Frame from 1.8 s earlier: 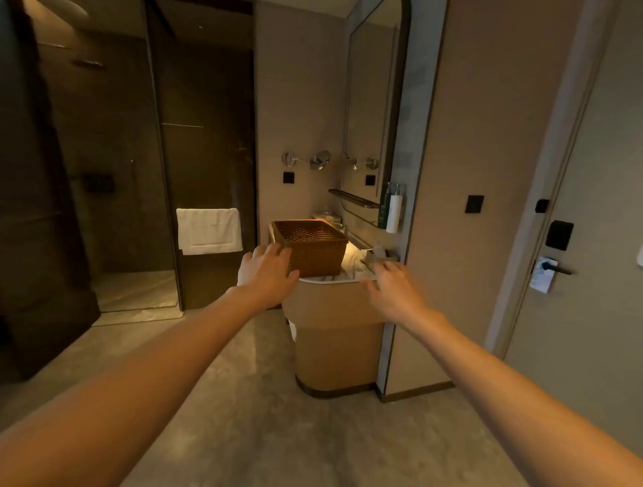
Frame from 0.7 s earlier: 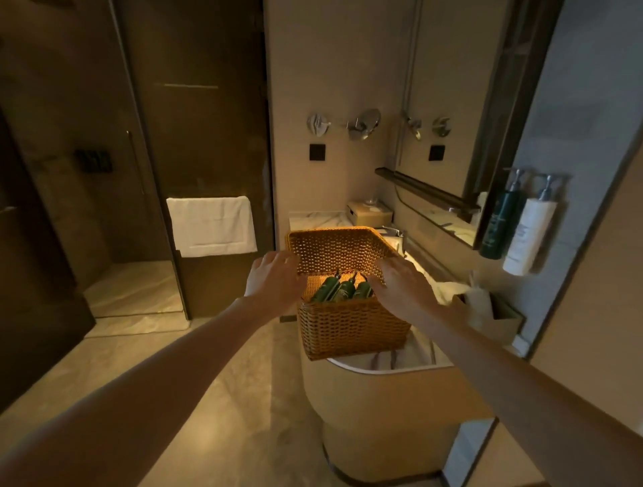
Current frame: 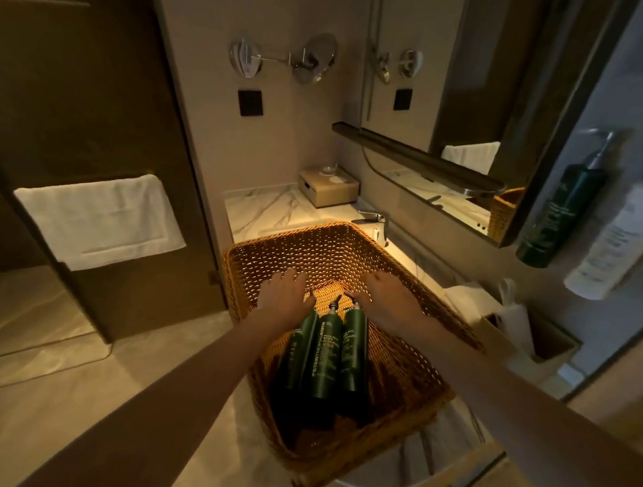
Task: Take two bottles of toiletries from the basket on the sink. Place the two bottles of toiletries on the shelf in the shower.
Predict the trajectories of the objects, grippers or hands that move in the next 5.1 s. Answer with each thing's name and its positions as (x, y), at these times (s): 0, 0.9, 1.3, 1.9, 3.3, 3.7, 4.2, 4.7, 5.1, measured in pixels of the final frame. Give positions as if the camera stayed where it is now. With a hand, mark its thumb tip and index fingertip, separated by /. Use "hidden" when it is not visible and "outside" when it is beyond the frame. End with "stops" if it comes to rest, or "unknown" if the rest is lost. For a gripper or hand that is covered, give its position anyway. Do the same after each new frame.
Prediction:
dark green shampoo pump bottle: (298, 353) (302, 333) (300, 303) (290, 250) outside outside outside outside outside
dark green body cleanser pump bottle: (353, 351) (361, 350) (360, 354) (346, 258) outside outside outside outside outside
left hand: (315, 294)/(304, 271) (319, 322)/(302, 294) (317, 298)/(297, 264) (306, 251)/(276, 211) outside outside outside outside outside
right hand: (354, 289)/(362, 273) (362, 310)/(370, 297) (344, 331)/(361, 320) (330, 264)/(343, 229) outside outside outside outside outside

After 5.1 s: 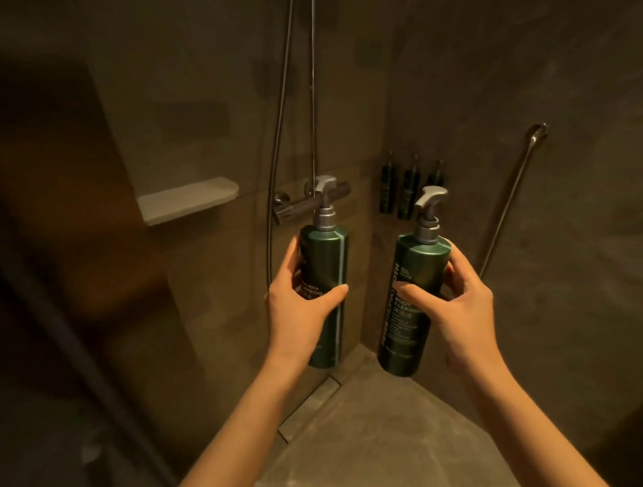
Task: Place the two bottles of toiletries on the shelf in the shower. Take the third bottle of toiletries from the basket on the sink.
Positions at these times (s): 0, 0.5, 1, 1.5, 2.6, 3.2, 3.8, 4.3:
dark green shampoo pump bottle: (323, 289) (270, 183) (126, 168) (55, 192) (42, 186) (42, 186) hidden hidden
dark green body cleanser pump bottle: (412, 299) (319, 160) (216, 130) (166, 159) (137, 169) (137, 169) hidden hidden
left hand: (349, 290)/(305, 230) (291, 157)/(252, 115) (201, 120)/(139, 73) (139, 131)/(73, 84) (202, 203)/(167, 182) (339, 374)/(314, 387) outside unknown
right hand: (399, 288)/(427, 235) (308, 142)/(319, 106) (227, 102)/(223, 70) (180, 120)/(175, 82) (231, 187)/(218, 172) (329, 331)/(313, 334) outside outside

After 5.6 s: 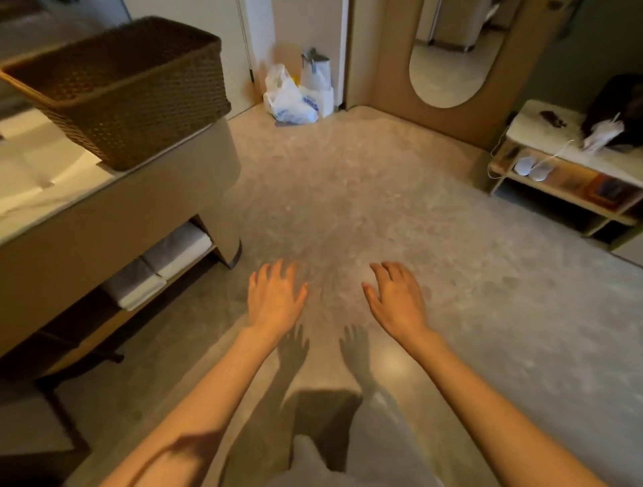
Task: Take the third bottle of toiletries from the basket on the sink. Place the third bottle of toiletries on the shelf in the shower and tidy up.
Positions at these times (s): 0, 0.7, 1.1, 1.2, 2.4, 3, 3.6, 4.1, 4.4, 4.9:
dark green body cleanser pump bottle: hidden hidden (143, 37) (143, 37) (165, 125) (92, 75) (100, 8) (238, 93) (323, 187) (348, 400)
left hand: (305, 285)/(292, 264) (258, 106)/(240, 96) (189, 28)/(169, 18) (177, 24)/(155, 15) (116, 58)/(93, 59) (117, 38)/(94, 42) outside (317, 68)/(302, 79) (376, 141)/(361, 152) (413, 299)/(391, 312)
right hand: (367, 285)/(375, 268) (298, 97)/(300, 95) (221, 15)/(218, 9) (204, 1)/outside (147, 105)/(130, 104) (100, 18)/(58, 5) outside outside (359, 57)/(337, 44) (394, 244)/(360, 278)

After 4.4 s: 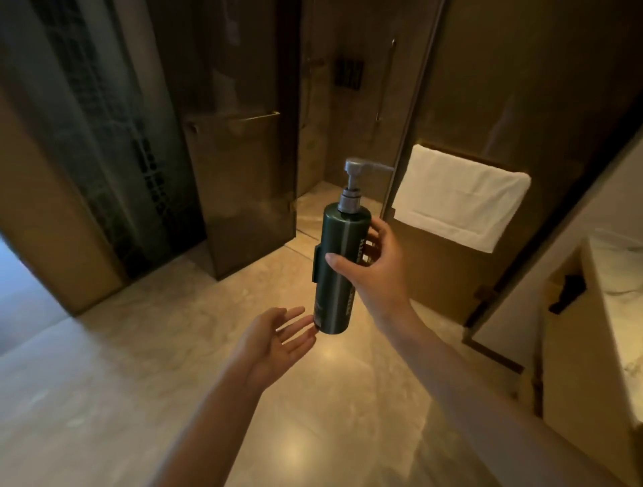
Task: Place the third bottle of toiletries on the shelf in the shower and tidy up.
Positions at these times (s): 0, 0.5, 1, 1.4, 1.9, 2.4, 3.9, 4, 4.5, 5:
dark green body cleanser pump bottle: (340, 264) (316, 201) (300, 163) (321, 146) (348, 123) (354, 102) (280, 25) (278, 26) stops
left hand: (287, 314)/(303, 313) (282, 221)/(293, 223) (276, 170)/(284, 173) (295, 148)/(302, 150) (326, 120)/(332, 125) (337, 98)/(341, 102) (299, 35)/(293, 28) (297, 36)/(290, 29) (292, 39)/(286, 29) (293, 36)/(289, 24)
right hand: (325, 256)/(353, 219) (308, 169)/(325, 152) (290, 133)/(302, 120) (308, 117)/(321, 108) (339, 97)/(350, 90) (348, 78)/(357, 72) (295, 16)/(294, 5) (291, 16)/(290, 6) (284, 22)/(282, 10) (288, 31)/(284, 20)

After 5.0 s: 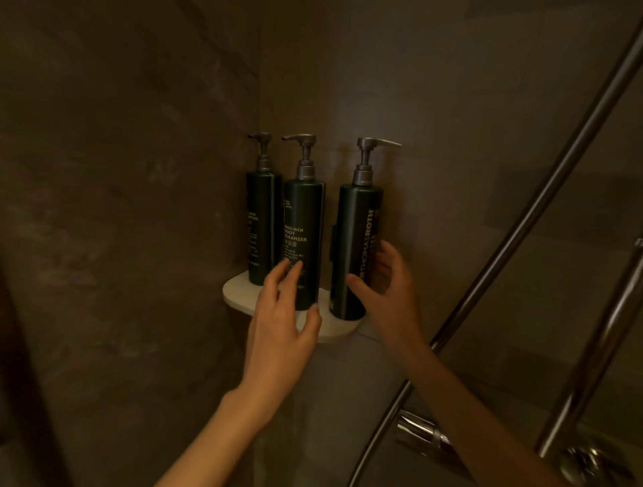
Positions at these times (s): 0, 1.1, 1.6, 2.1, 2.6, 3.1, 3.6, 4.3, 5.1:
left hand: (320, 303)/(304, 254) (315, 271)/(301, 235) (312, 268)/(300, 231) (311, 267)/(302, 227) (308, 265)/(301, 225) (310, 266)/(302, 229) (310, 264)/(302, 229) (272, 244)/(252, 213) (275, 248)/(259, 217)
right hand: (345, 277)/(373, 238) (323, 270)/(361, 253) (325, 271)/(361, 248) (323, 272)/(361, 249) (327, 276)/(359, 250) (326, 276)/(359, 251) (326, 276)/(362, 250) (277, 259)/(310, 223) (279, 249)/(322, 228)

